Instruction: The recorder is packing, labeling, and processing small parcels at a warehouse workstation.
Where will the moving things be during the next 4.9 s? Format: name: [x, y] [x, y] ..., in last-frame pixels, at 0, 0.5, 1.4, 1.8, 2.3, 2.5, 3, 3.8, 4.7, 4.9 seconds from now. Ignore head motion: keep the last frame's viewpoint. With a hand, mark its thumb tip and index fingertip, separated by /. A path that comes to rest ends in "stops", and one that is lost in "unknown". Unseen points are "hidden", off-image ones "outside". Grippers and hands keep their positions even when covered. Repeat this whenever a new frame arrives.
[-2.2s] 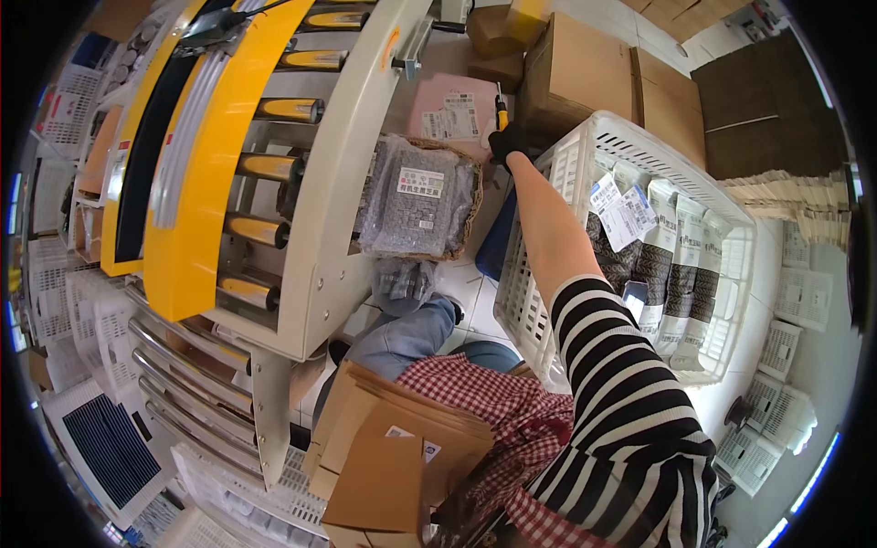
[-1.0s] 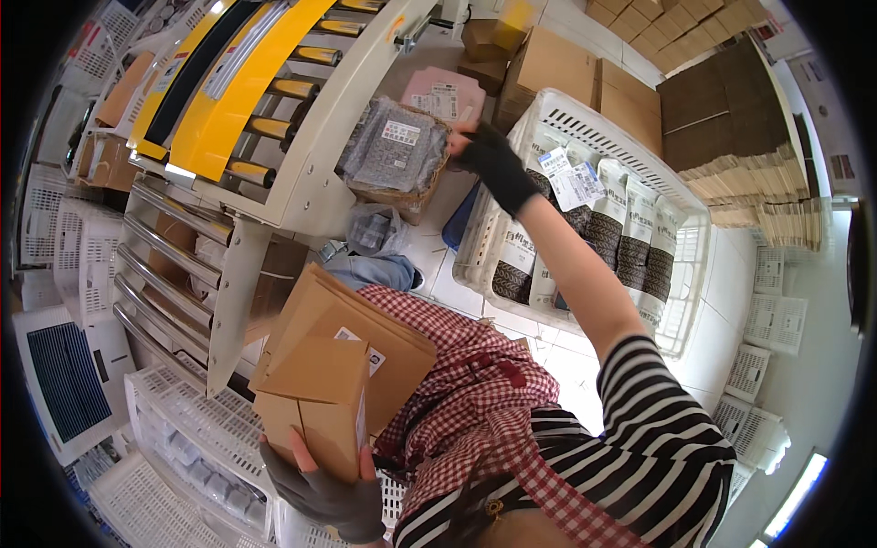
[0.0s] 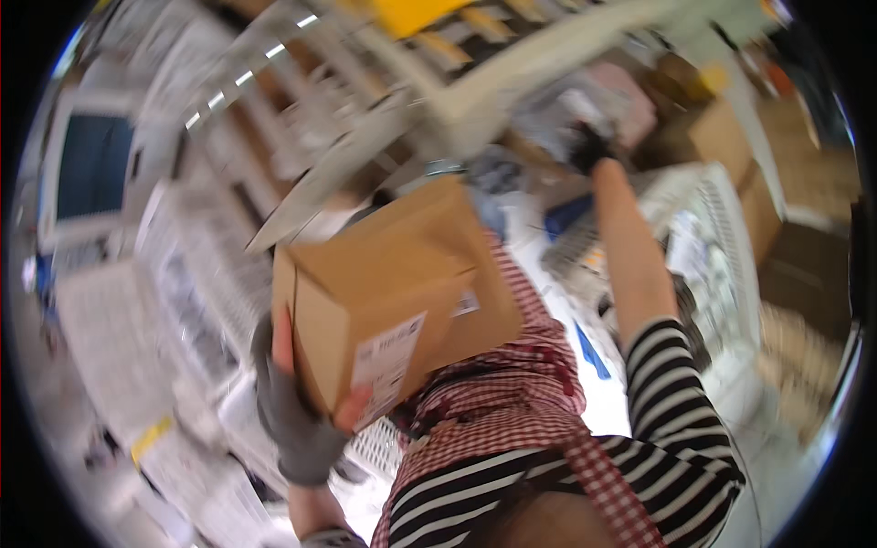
labeled brown cardboard box: [367, 326] [375, 289] [405, 304] [368, 293] [289, 95] [282, 113] [272, 126] [280, 58] [318, 2] outside
bubble-wrapped dark package: [562, 116] [549, 120] [647, 180] [470, 242] [254, 103] [265, 115] [251, 118] [277, 50] outside outside
left hand: [358, 387]/[283, 311] [318, 324]/[303, 285] [332, 343]/[332, 303] [305, 343]/[331, 297] [275, 199]/[257, 179] [277, 203]/[234, 179] [293, 192]/[263, 162] [298, 138]/[238, 106] [322, 79]/[271, 40] [349, 55]/[298, 15]
right hand: [560, 138]/[557, 132] [565, 107]/[553, 111] [612, 178]/[614, 153] [492, 272]/[480, 194] [268, 115]/[244, 104] [273, 108]/[258, 97] [228, 101]/[225, 87] [319, 4]/outside outside outside

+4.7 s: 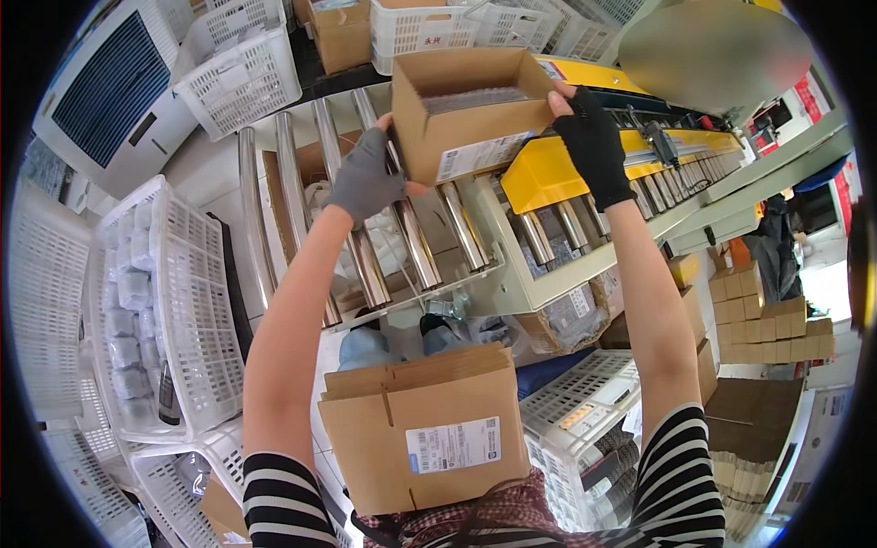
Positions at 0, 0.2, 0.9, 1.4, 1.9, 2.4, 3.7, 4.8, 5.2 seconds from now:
labeled brown cardboard box: [473, 116] [521, 109] hidden hidden hidden hidden hidden hidden hidden
labeled brown cardboard box: [425, 438] [425, 438] [423, 442] [475, 488] [460, 490] [522, 493] [481, 455] [491, 463] [435, 407]
bubble-wrapped dark package: [474, 99] [526, 94] hidden hidden hidden hidden hidden hidden hidden
bubble-wrapped dark package: [573, 310] [573, 310] [573, 310] [573, 310] [573, 310] [573, 310] [557, 297] [565, 299] [601, 366]
left hand: [426, 191]/[395, 114] [460, 182]/[432, 107] [319, 435]/[315, 421] [271, 506]/[261, 439] [374, 490]/[322, 430] [482, 526]/[463, 473] [471, 515]/[452, 476] [462, 514]/[449, 470] [333, 418]/[356, 387]
right hand: [552, 99]/[557, 85] [596, 96]/[603, 84] [507, 411]/[510, 385] [546, 472]/[560, 452] [505, 519]/[510, 470] [496, 490]/[538, 408] [534, 254]/[528, 267] [562, 301]/[551, 299] [609, 391]/[588, 364]

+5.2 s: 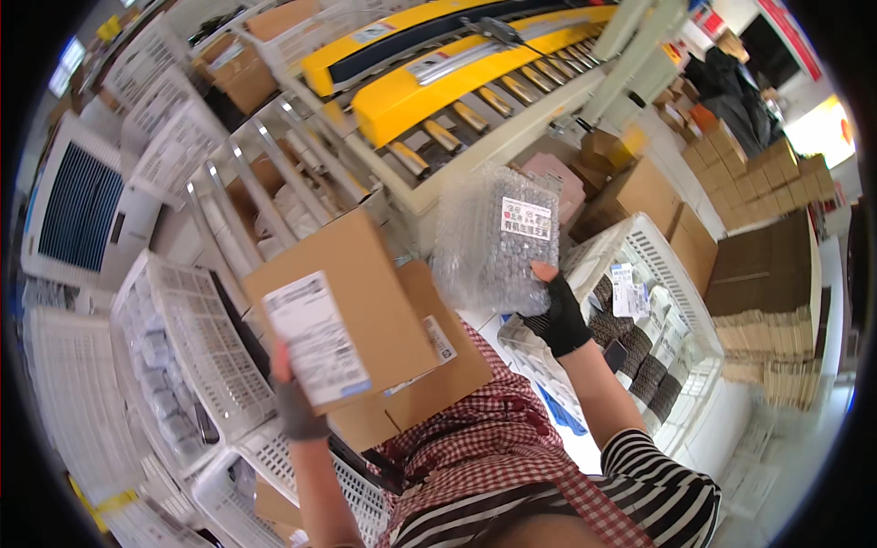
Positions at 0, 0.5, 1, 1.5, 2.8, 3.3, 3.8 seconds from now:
labeled brown cardboard box: [340, 312] [312, 267] [284, 189] [281, 194] [328, 69] hidden hidden
labeled brown cardboard box: [432, 359] [432, 359] [432, 359] [432, 359] [432, 359] [401, 363] [381, 356]
bubble-wrapped dark package: [500, 240] [389, 213] [290, 193] [318, 174] [332, 57] hidden hidden
left hand: [278, 347]/[296, 323] [275, 308]/[297, 276] [274, 261]/[232, 223] [304, 260]/[255, 215] [338, 144]/[307, 106] [310, 382]/[302, 374] [242, 417]/[226, 380]
right hand: [535, 266]/[511, 250] [376, 263]/[359, 212] [319, 166]/[301, 160] [342, 163]/[316, 156] [369, 87]/[359, 74] [456, 315]/[451, 288] [440, 341]/[439, 295]

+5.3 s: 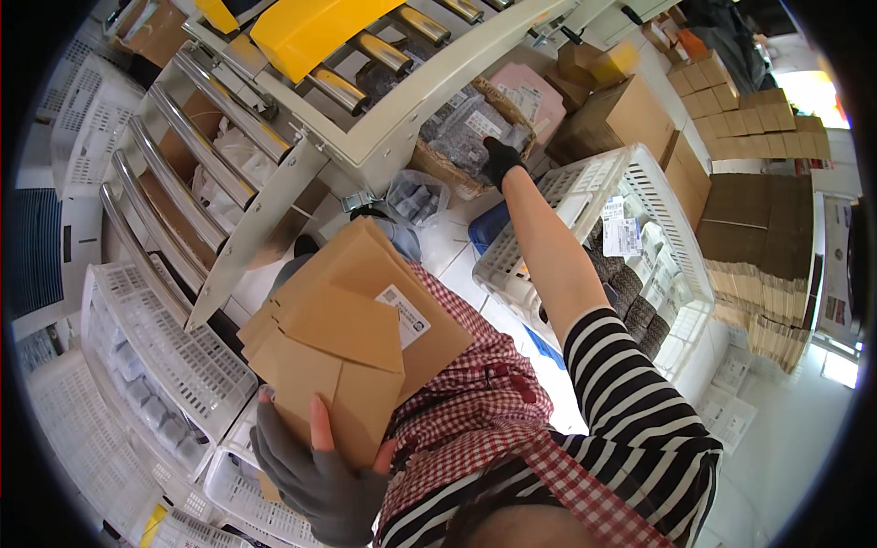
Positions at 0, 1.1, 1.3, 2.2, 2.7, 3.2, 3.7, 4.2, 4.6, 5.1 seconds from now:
labeled brown cardboard box: [336, 373] [293, 330] [328, 302] [201, 117] [161, 114] [230, 12] outside hidden hidden hidden
labeled brown cardboard box: [391, 301] [391, 301] [391, 301] [391, 301] [391, 301] [391, 301] [391, 301] [341, 341] [315, 403] [326, 403]
bubble-wrapped dark package: [476, 134] [495, 192] [436, 246] [186, 139] [155, 125] [211, 15] hidden hidden hidden hidden
left hand: [383, 440]/[310, 400] [239, 377]/[254, 341] [272, 353]/[291, 313] [215, 220]/[146, 186] [217, 173]/[145, 142] [256, 86]/[197, 46] [206, 275]/[178, 262] [257, 405]/[246, 380] [223, 481]/[180, 444] [270, 443]/[212, 407]
right hand: [477, 131]/[485, 144] [529, 186]/[492, 180] [457, 249]/[426, 214] [204, 109]/[186, 109] [158, 151]/[162, 115] [208, 19]/[225, 10] [404, 222]/[384, 187] [413, 293]/[406, 256] [401, 420]/[374, 317] [390, 418]/[369, 382]

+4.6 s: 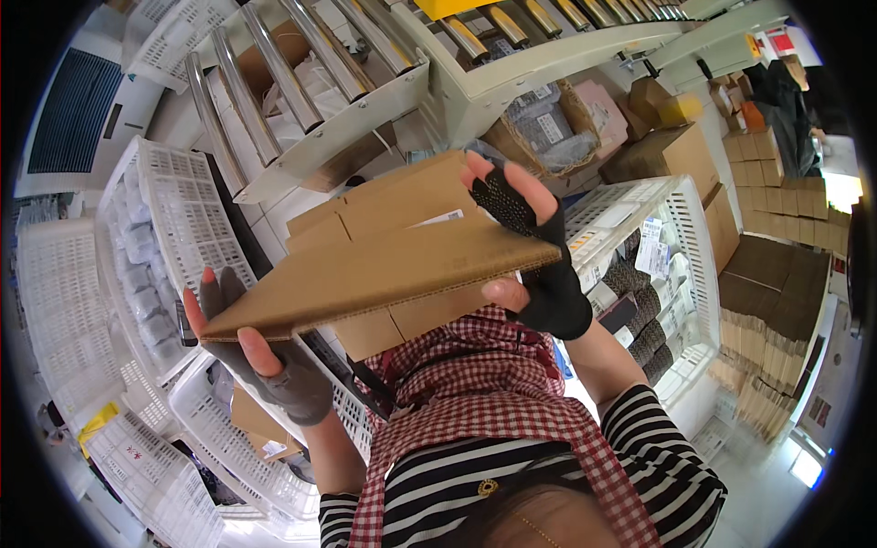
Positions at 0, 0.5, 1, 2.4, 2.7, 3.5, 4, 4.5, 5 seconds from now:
labeled brown cardboard box: [384, 274] [386, 287] [414, 274] [391, 184] [344, 34] [329, 27] outside outside outside
labeled brown cardboard box: [391, 208] [391, 208] [391, 208] [391, 208] [391, 208] [391, 208] [391, 208] [391, 208] [396, 247]
bubble-wrapped dark package: [543, 130] [543, 130] [543, 130] [506, 140] [460, 101] [334, 23] outside hidden hidden
left hand: [232, 337]/[189, 294] [308, 311]/[252, 260] [442, 352]/[389, 280] [308, 242]/[324, 197] [306, 129]/[284, 96] [332, 117]/[273, 52] [324, 58]/[273, 11] [398, 8]/outside [285, 258]/[272, 249]
right hand: [490, 290]/[490, 191] [454, 312]/[448, 266] [521, 127]/[509, 126] [503, 171]/[493, 130] [416, 51]/outside [316, 11]/[325, 1] outside outside [495, 215]/[491, 179]

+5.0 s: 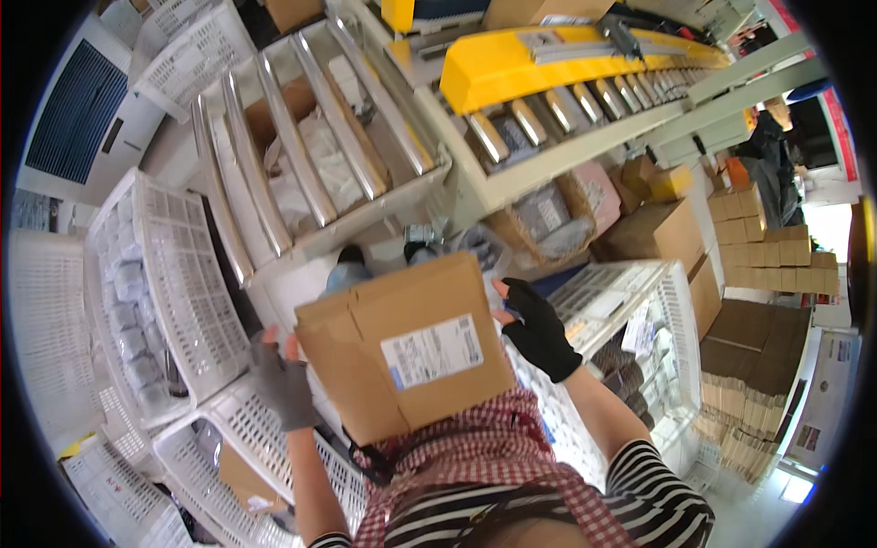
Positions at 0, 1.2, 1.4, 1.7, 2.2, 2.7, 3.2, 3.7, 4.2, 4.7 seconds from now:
labeled brown cardboard box: [407, 349] [383, 366] [387, 379] [406, 375] [404, 353] [418, 334] [420, 326] [413, 355] [399, 357] [402, 361]
left hand: [288, 340]/[274, 328] [313, 410]/[264, 341] [346, 406]/[305, 349] [419, 415]/[399, 365] [428, 415]/[406, 365] [421, 394]/[407, 352] [374, 371]/[381, 331] [357, 384]/[363, 316] [356, 374]/[338, 300] [358, 372]/[342, 304]
right hand: [498, 314]/[497, 280] [446, 403]/[456, 333] [436, 378]/[456, 304] [442, 389]/[448, 312] [536, 204]/[536, 206] [515, 219]/[527, 216] [564, 305]/[593, 288] [540, 302]/[541, 299] stops

